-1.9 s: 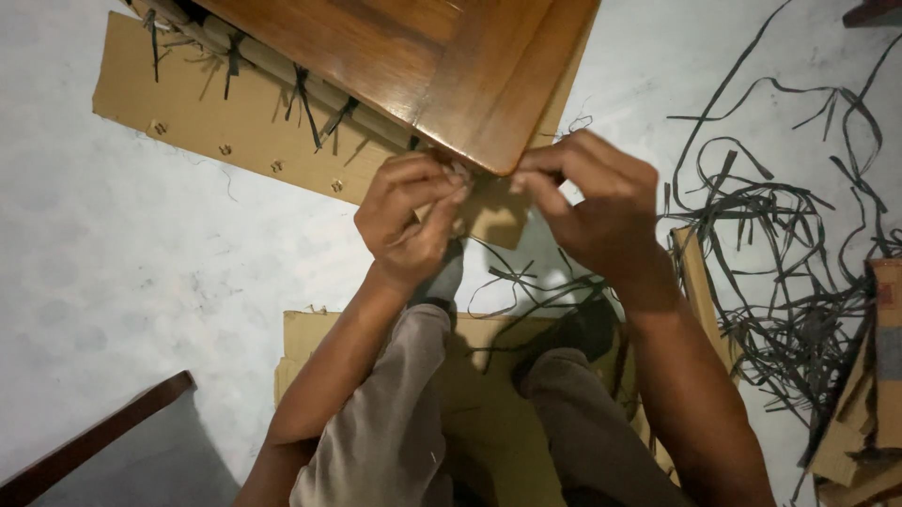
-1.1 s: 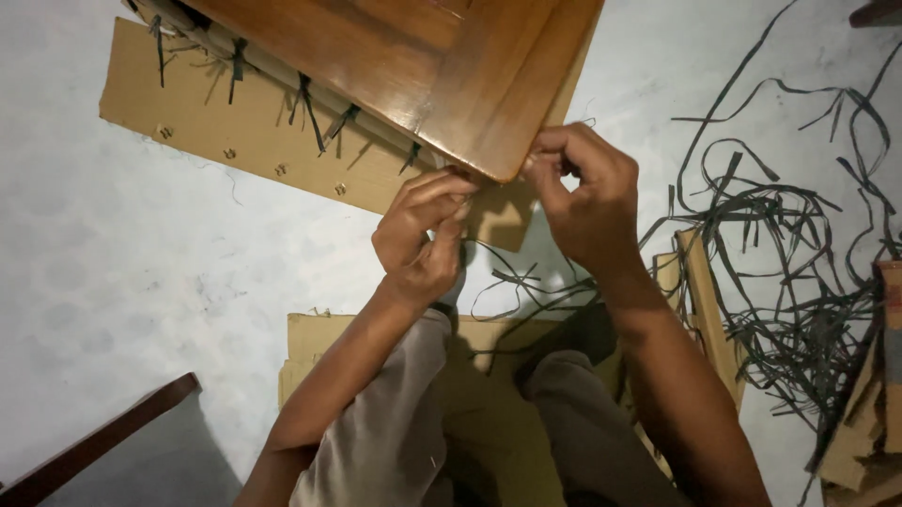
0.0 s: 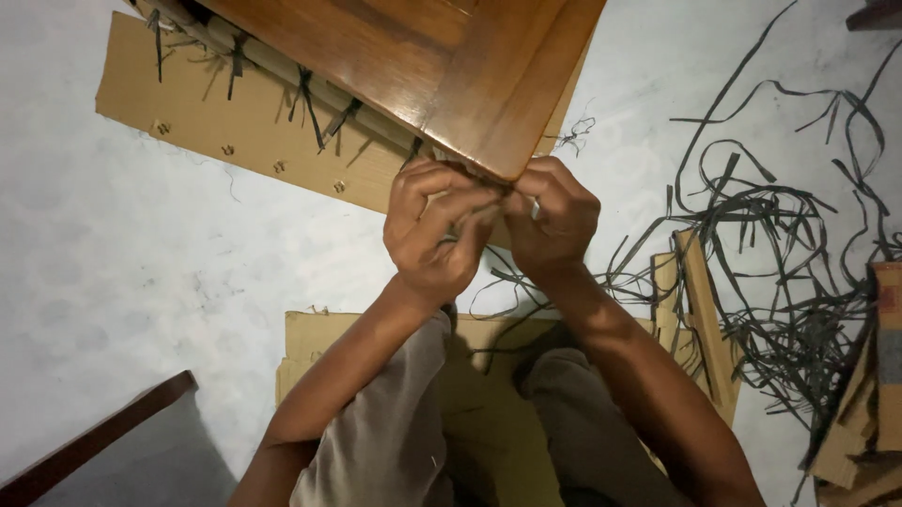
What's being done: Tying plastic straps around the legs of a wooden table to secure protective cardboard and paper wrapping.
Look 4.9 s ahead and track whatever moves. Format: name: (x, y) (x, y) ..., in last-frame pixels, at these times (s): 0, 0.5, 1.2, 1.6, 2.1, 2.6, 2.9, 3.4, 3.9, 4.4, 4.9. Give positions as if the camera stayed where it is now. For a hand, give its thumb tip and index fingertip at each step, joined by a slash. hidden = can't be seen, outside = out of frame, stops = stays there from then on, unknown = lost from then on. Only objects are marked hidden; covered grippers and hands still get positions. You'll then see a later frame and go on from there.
black plastic strap: (503, 193) (503, 187) (498, 181) (499, 177) (490, 179) (489, 175) (487, 173) (496, 181) (496, 192) (488, 198) (501, 198)
left hand: (497, 201)/(489, 192) (485, 192)/(484, 169) (496, 186)/(480, 172) (480, 178)/(480, 169) (478, 180)/(472, 172) (477, 179)/(474, 170) (473, 178)/(469, 173) (474, 177)/(467, 172) (479, 188)/(477, 182) (472, 187)/(481, 197) (475, 184)/(482, 192)
right hand: (503, 186)/(505, 177) (518, 182)/(517, 180) (508, 175)/(511, 166) (503, 186)/(506, 181) (502, 189)/(502, 179) (501, 186)/(499, 180) (501, 188)/(499, 181) (504, 199)/(525, 185) (500, 214)/(504, 204) (487, 220)/(495, 214) (481, 231)/(487, 226)

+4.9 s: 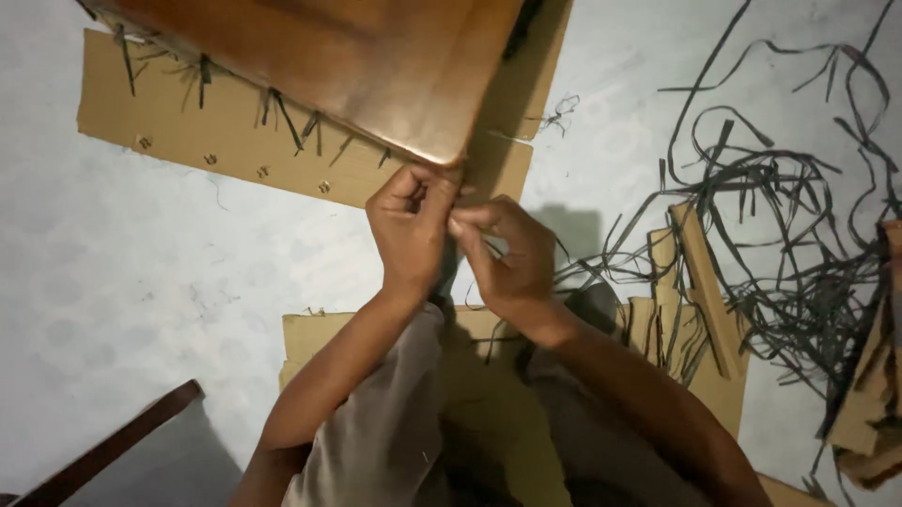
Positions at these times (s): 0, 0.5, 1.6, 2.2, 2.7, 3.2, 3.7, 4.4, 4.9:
black plastic strap: (459, 190) (445, 95) stops
black plastic strap: hidden hidden (556, 230) (645, 97) (537, 146) (430, 193) (446, 164) (448, 145) (465, 149)
left hand: (449, 175)/(457, 183) (502, 185)/(506, 189) (544, 231)/(547, 229) (392, 165)/(395, 175) (394, 122)/(400, 114) (403, 142)/(411, 141) (439, 140)/(442, 140) (452, 156)/(455, 154) (464, 164)/(472, 158)
right hand: (459, 223)/(465, 217) (511, 215)/(510, 208) (574, 237)/(575, 231) (658, 117)/(650, 125) (467, 92)/(456, 87) (512, 117)/(507, 126) (480, 144)/(474, 141) (475, 173)/(476, 167) (483, 171)/(484, 165)

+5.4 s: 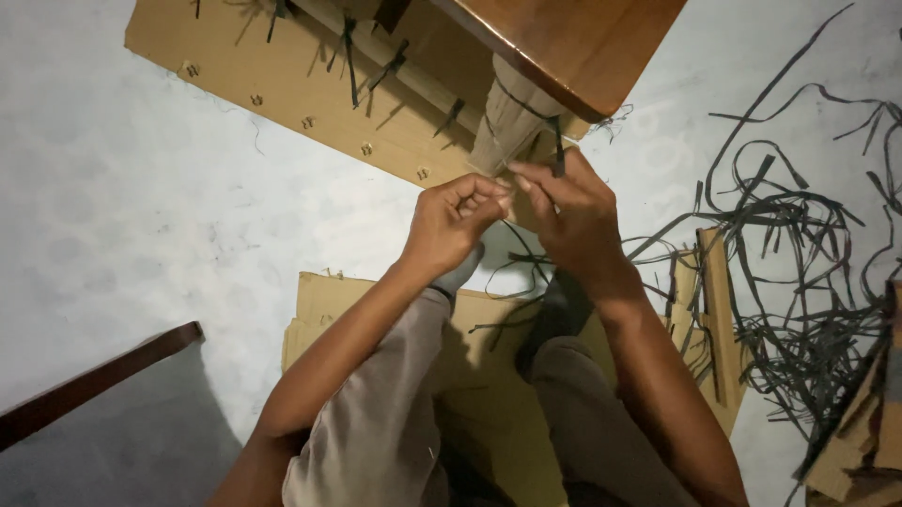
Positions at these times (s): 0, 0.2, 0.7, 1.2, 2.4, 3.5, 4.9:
black plastic strap: (505, 169) (501, 167) (506, 168) (515, 145) (514, 139) (511, 147) (527, 147)
left hand: (504, 203)/(507, 199) (496, 186)/(498, 190) (495, 157)/(505, 161) (501, 171)/(512, 148) (469, 145)/(467, 146) (502, 155)/(500, 146) (515, 173)/(523, 160)
right hand: (529, 183)/(520, 165) (526, 189)/(515, 166) (525, 170)/(525, 164) (532, 171)/(527, 160) (571, 154)/(567, 160) (518, 168)/(515, 155) (535, 162)/(529, 157)

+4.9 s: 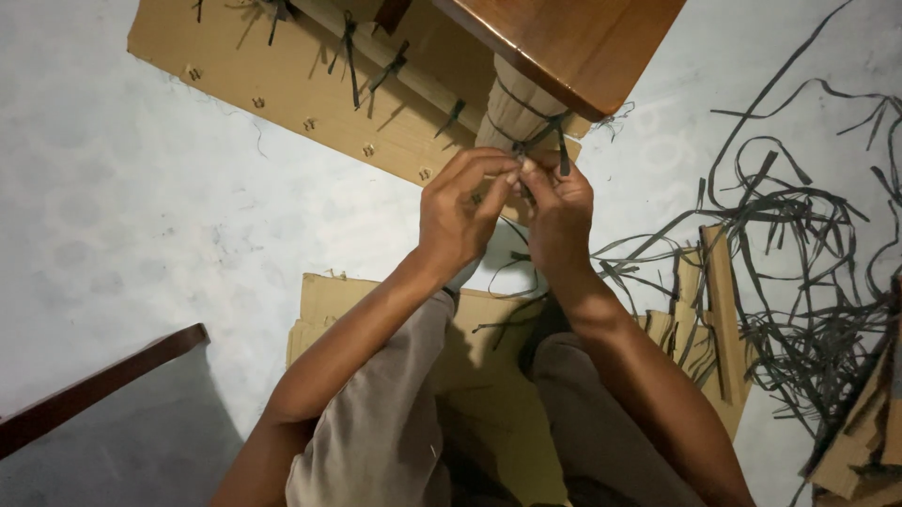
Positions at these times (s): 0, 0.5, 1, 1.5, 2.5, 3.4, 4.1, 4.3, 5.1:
black plastic strap: (519, 151) (520, 147) (515, 146) (514, 147) (537, 156) stops
black plastic strap: hidden hidden hidden hidden hidden (596, 266) (651, 213) (593, 221) (623, 137)
left hand: (508, 178)/(515, 164) (508, 182)/(520, 161) (499, 169)/(505, 149) (500, 156)/(501, 153) (496, 168)/(489, 150) (578, 283)/(575, 277) (583, 257)/(589, 240) (574, 230)/(578, 217) (456, 124)/(455, 110)
right hand: (528, 164)/(522, 159) (526, 179)/(517, 165) (519, 178)/(513, 164) (521, 170)/(524, 166) (513, 197)/(510, 189) (627, 248)/(622, 243) (645, 226)/(638, 212) (607, 231)/(601, 225) (639, 132)/(632, 137)

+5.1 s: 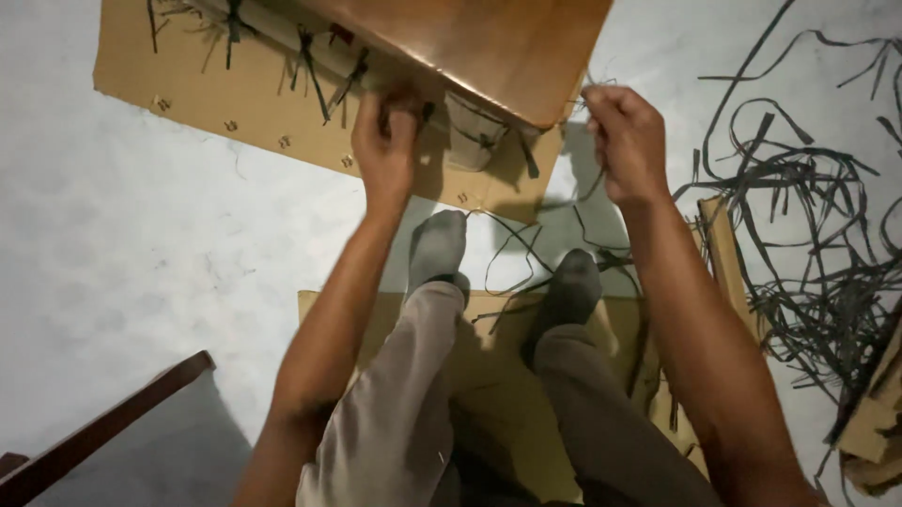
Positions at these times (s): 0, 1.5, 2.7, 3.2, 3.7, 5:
black plastic strap: (575, 101) (491, 181) (484, 185) (477, 175) (471, 175) (468, 167)
left hand: (406, 111)/(403, 96) (475, 175)/(479, 173) (480, 179)/(482, 175) (478, 190)/(482, 189) (464, 176)/(471, 182) (465, 182)/(463, 171)
right hand: (593, 95)/(587, 101) (521, 175)/(519, 189) (491, 196)/(492, 188) (498, 190)/(481, 167) (484, 182)/(483, 178) (480, 183)/(482, 178)

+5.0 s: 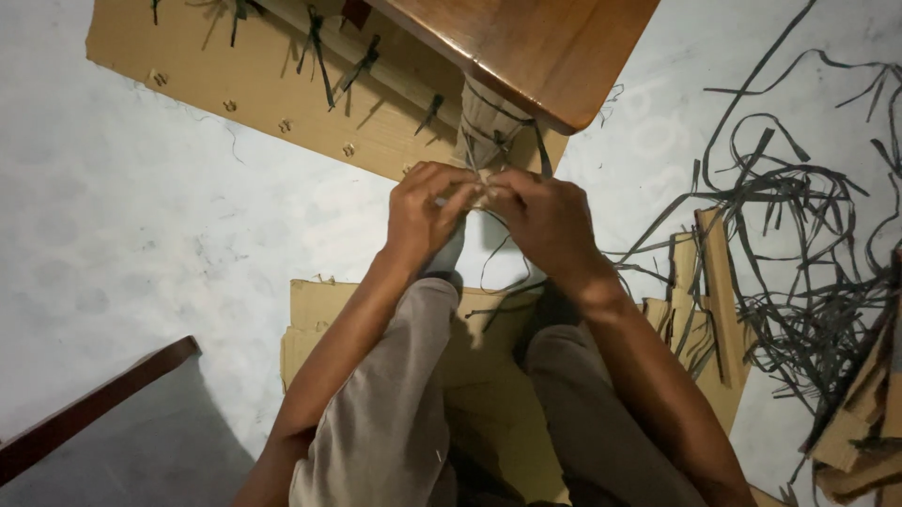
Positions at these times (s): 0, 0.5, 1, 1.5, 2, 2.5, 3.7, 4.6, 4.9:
black plastic strap: (478, 172) (480, 166) (489, 163) (486, 166) (480, 168) (479, 156) (486, 158) (488, 153) (490, 146)
left hand: (473, 186)/(472, 175) (449, 173)/(450, 165) (445, 167)/(446, 164) (458, 177)/(469, 162) (468, 186)/(474, 175) (472, 154)/(477, 156) (476, 168)/(481, 166) (478, 160)/(479, 156) (472, 140)/(472, 137)
right hand: (490, 189)/(491, 184) (526, 164)/(536, 168) (542, 154)/(540, 152) (518, 187)/(510, 179) (494, 180)/(485, 163) (485, 174)/(485, 163) (493, 176)/(489, 162) (493, 176)/(490, 167) (501, 172)/(501, 173)

